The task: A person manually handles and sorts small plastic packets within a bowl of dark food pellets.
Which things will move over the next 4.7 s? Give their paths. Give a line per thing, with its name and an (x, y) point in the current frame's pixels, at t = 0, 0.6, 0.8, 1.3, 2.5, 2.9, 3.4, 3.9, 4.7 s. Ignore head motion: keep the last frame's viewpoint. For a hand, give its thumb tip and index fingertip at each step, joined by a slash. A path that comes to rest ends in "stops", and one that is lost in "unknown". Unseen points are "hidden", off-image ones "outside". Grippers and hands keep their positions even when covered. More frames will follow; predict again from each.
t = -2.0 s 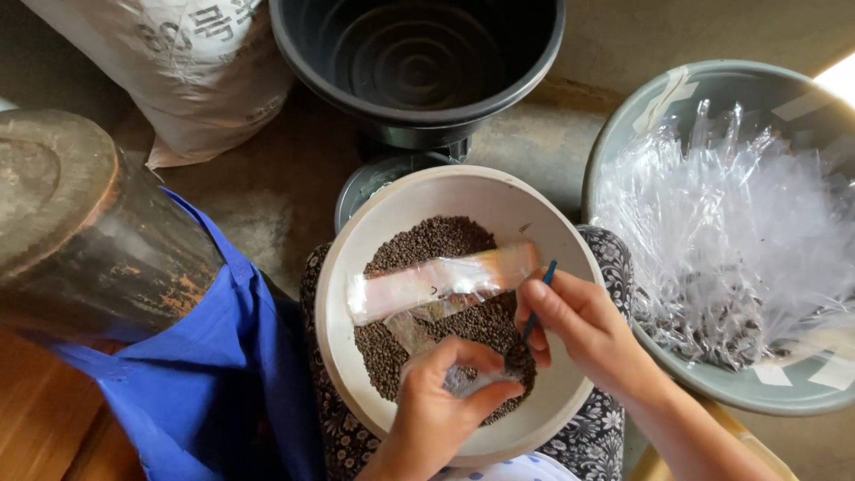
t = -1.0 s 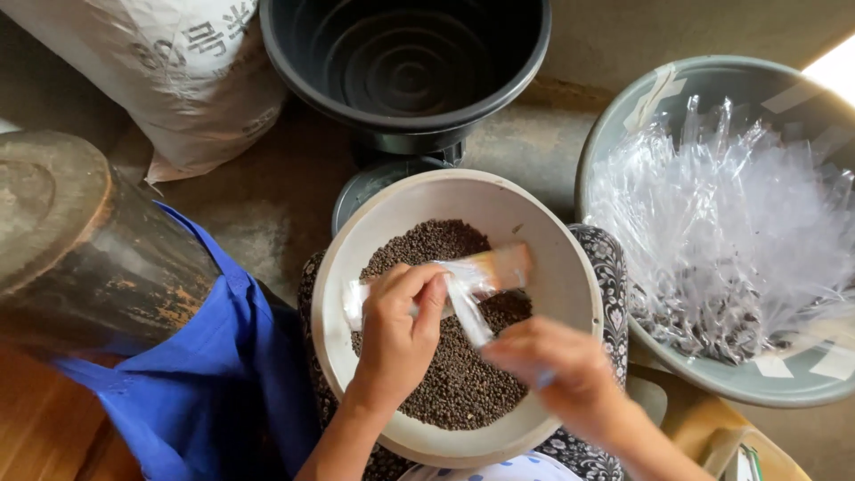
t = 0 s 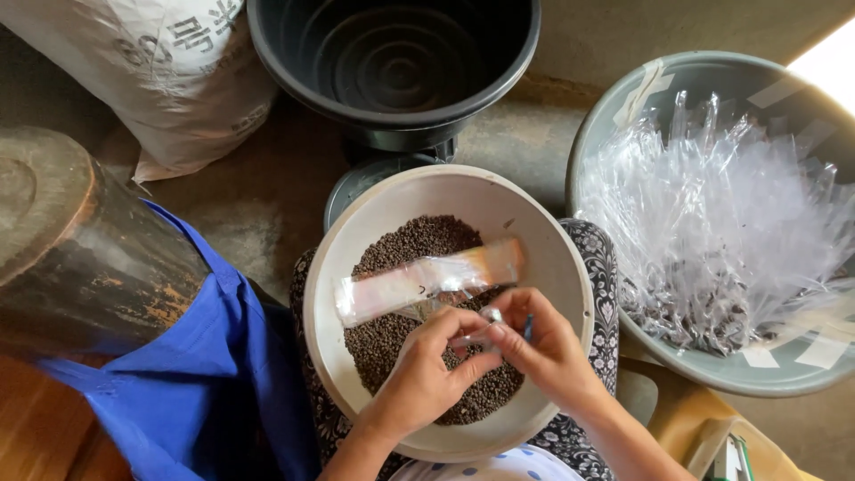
small blue plastic spoon: (528, 327) (681, 286) (697, 286) (462, 296) (577, 299) (500, 406) (505, 342) (590, 318) (701, 286)
small clear plastic packet: (478, 334) (694, 254) hidden hidden hidden hidden hidden hidden hidden
small clear plastic packet: hidden hidden hidden (470, 324) (521, 313) (452, 344) (473, 334) (482, 341) hidden
left hand: (500, 359)/(488, 338) (507, 245)/(498, 260) (489, 270)/(499, 270) (482, 344)/(451, 338) (511, 343)/(514, 356) (462, 295)/(465, 277) (474, 318)/(466, 305) (486, 331)/(488, 339) (514, 290)/(518, 288)
right hand: (493, 332)/(491, 313) (665, 278)/(669, 284) (684, 281)/(684, 270) (452, 321)/(453, 310) (555, 277)/(541, 299) (503, 393)/(458, 400) (485, 347)/(472, 350) (490, 341)/(479, 337) (694, 275)/(663, 276)

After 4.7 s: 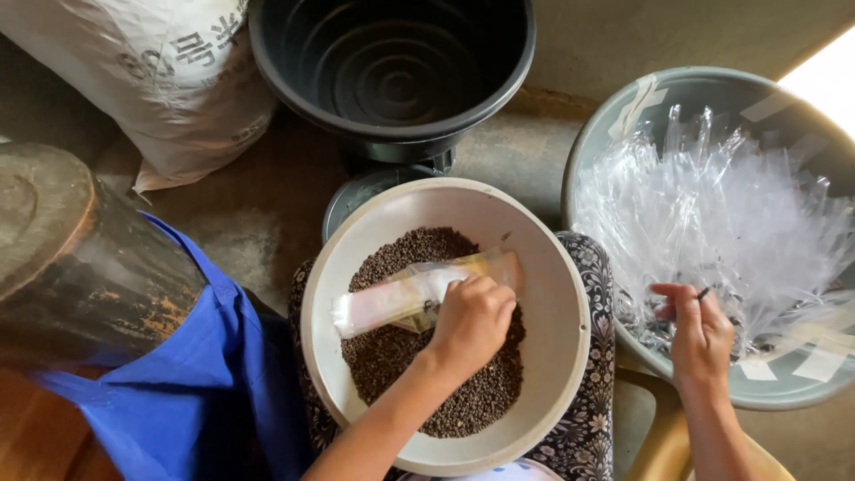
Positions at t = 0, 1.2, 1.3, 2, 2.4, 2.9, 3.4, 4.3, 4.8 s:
small blue plastic spoon: (695, 298) hidden hidden (509, 341) (499, 350) (517, 338) (676, 292) (453, 337) (560, 289)
small clear plastic packet: hidden (446, 390) (474, 330) (471, 340) (462, 337) (485, 356) (671, 261) hidden hidden
small clear plastic packet: hidden hidden hidden hidden hidden hidden hidden (371, 372) (472, 367)
left hand: (509, 301)/(513, 300) (484, 332)/(447, 315) (483, 346)/(439, 331) (461, 330)/(478, 309) (463, 328)/(465, 320) (489, 343)/(484, 336) (502, 239)/(504, 233) (432, 373)/(350, 357) (508, 369)/(484, 341)
right hand: (687, 288)/(658, 288) (449, 378)/(452, 378) (457, 371)/(458, 368) (511, 371)/(492, 383) (470, 362)/(467, 363) (491, 340)/(484, 335) (659, 280)/(671, 307) (448, 367)/(451, 380) (575, 278)/(542, 288)

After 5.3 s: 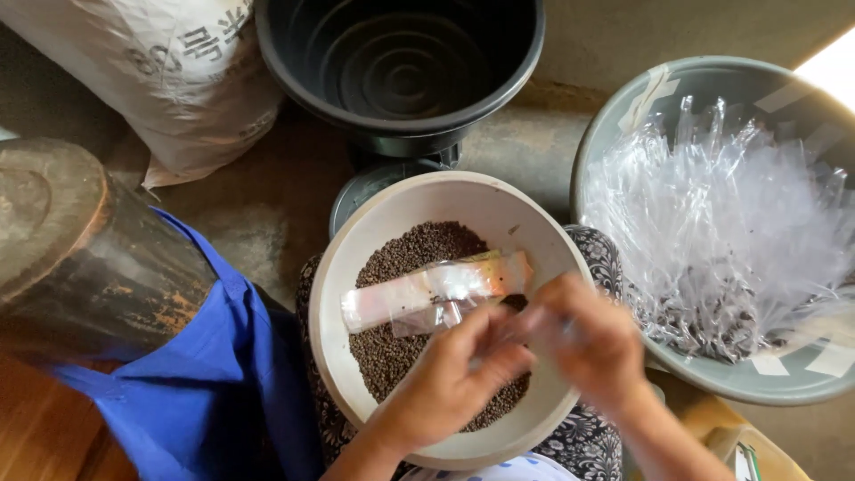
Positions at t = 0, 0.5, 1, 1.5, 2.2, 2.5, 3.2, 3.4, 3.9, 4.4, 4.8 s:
small blue plastic spoon: (561, 325) (543, 333) (528, 339) (512, 357) (705, 286) (512, 308) (494, 313) (513, 328) (504, 372) (494, 417) (497, 315)
small clear plastic packet: (510, 333) (484, 351) (483, 350) (466, 320) hidden hidden hidden hidden hidden hidden hidden
small clear plastic packet: hidden hidden hidden hidden hidden (481, 289) (444, 366) (480, 371) (479, 318) (461, 311) (470, 323)
left hand: (530, 356)/(527, 343) (475, 337)/(480, 322) (497, 363)/(493, 345) (447, 301)/(454, 309) (503, 264)/(509, 257) (497, 265)/(495, 267) (475, 378)/(451, 370) (512, 378)/(484, 351) (539, 353)/(508, 269) (471, 307)/(469, 286) (465, 306)/(464, 293)
right hand: (538, 314)/(527, 320) (515, 361)/(496, 325) (494, 348)/(492, 338) (484, 351)/(489, 368) (696, 275)/(673, 271) (521, 295)/(510, 251) (490, 297)/(487, 322) (513, 313)/(505, 332) (492, 340)/(479, 342) (490, 418)/(458, 408) (479, 319)/(472, 328)

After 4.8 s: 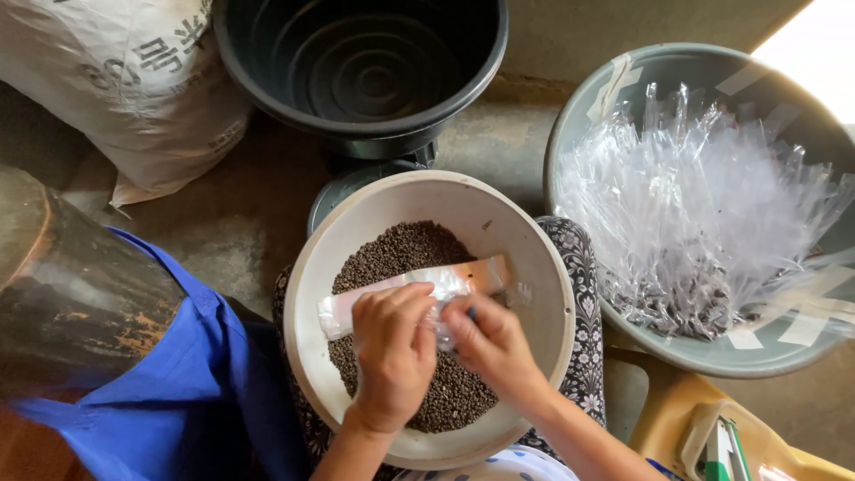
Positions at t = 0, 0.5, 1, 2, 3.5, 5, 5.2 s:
small blue plastic spoon: (469, 314) (495, 326) (623, 294) (455, 331) hidden hidden hidden
small clear plastic packet: (441, 325) (450, 327) (534, 246) hidden hidden hidden hidden
small clear plastic packet: hidden hidden hidden (402, 360) (460, 333) (663, 251) hidden
left hand: (434, 308)/(432, 296) (471, 347)/(465, 332) (464, 219)/(457, 200) (422, 374)/(342, 361) (452, 309)/(464, 299) (494, 280)/(500, 275) (489, 278)/(494, 262)
right hand: (451, 319)/(445, 329) (464, 327)/(458, 295) (609, 290)/(597, 293) (446, 341)/(456, 357) (483, 339)/(480, 355) (668, 263)/(659, 279) (650, 272)/(666, 258)

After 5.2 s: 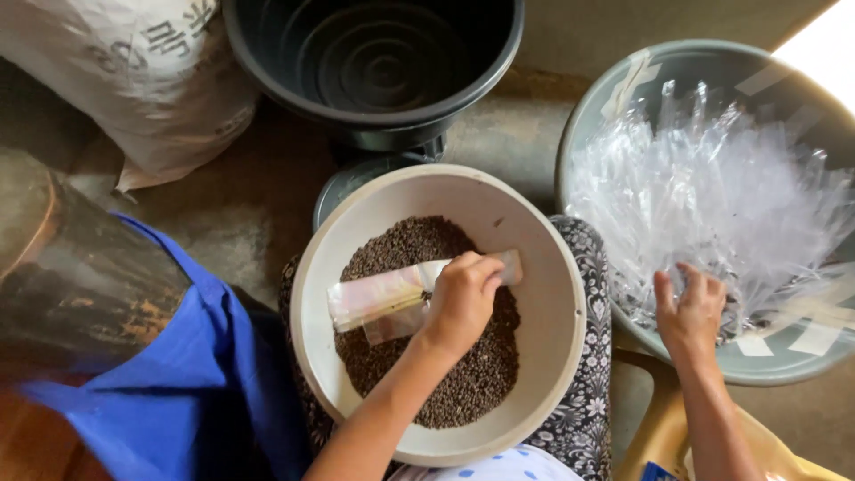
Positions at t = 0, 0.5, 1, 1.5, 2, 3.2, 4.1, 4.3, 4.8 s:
small blue plastic spoon: hidden (450, 296) (491, 317) (480, 360) (469, 402) (497, 353) (513, 281) (469, 286) (509, 309)
small clear plastic packet: hidden (439, 354) (451, 382) (426, 342) (431, 334) (447, 306) hidden hidden hidden
small clear plastic packet: hidden hidden hidden hidden hidden hidden (466, 279) (445, 344) (468, 371)
left hand: (498, 279)/(504, 262) (458, 372)/(416, 363) (483, 387)/(461, 373) (463, 334)/(433, 324) (409, 288)/(421, 268) (429, 272)/(427, 285) (517, 257)/(523, 255) (482, 365)/(445, 350) (503, 381)/(477, 362)
right hand: (661, 278)/(679, 264) (441, 313)/(445, 315) (487, 298)/(482, 324) (438, 356)/(429, 344) (471, 369)/(430, 372) (466, 342)/(470, 352) (498, 281)/(484, 252) (463, 295)/(463, 303) (507, 288)/(504, 320)

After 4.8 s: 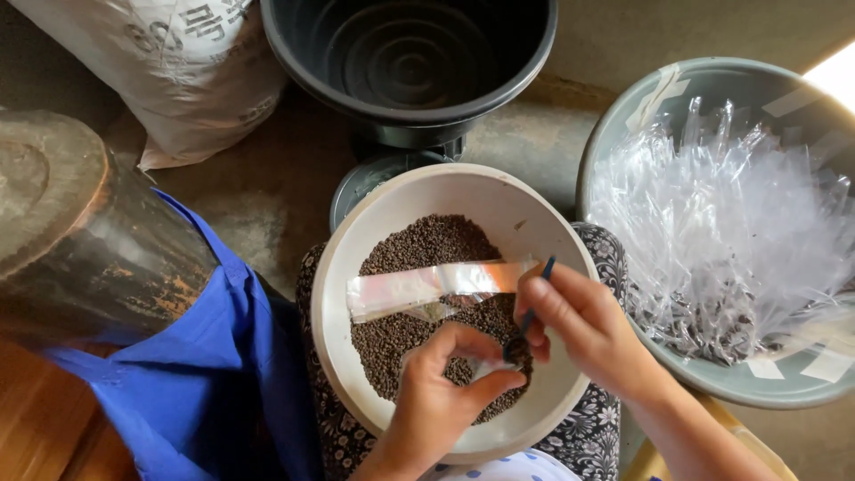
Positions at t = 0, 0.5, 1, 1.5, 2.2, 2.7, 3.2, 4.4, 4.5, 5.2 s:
small blue plastic spoon: (532, 309) (513, 357) (495, 405) (508, 315) (516, 366) (699, 293) hidden (508, 320) (515, 333) (551, 318)
small clear plastic packet: (486, 367) (477, 324) (464, 331) (477, 319) (451, 292) (696, 261) hidden hidden hidden hidden
small clear plastic packet: hidden hidden hidden hidden hidden hidden (494, 302) (481, 396) (490, 392) (469, 403)
left hand: (521, 379)/(496, 358) (523, 323)/(492, 297) (447, 285)/(462, 267) (482, 300)/(476, 289) (402, 225)/(409, 237) (510, 276)/(519, 272) (535, 298)/(535, 289) (502, 379)/(481, 359) (507, 373)/(485, 350) (499, 304)/(502, 305)
right hand: (531, 287)/(525, 319) (466, 355)/(458, 330) (496, 368)/(465, 368) (487, 323)/(477, 334) (491, 354)/(494, 371) (679, 289)/(698, 273) (501, 290)/(484, 270) (511, 309)/(502, 327) (515, 330)/(504, 338) (560, 305)/(541, 276)

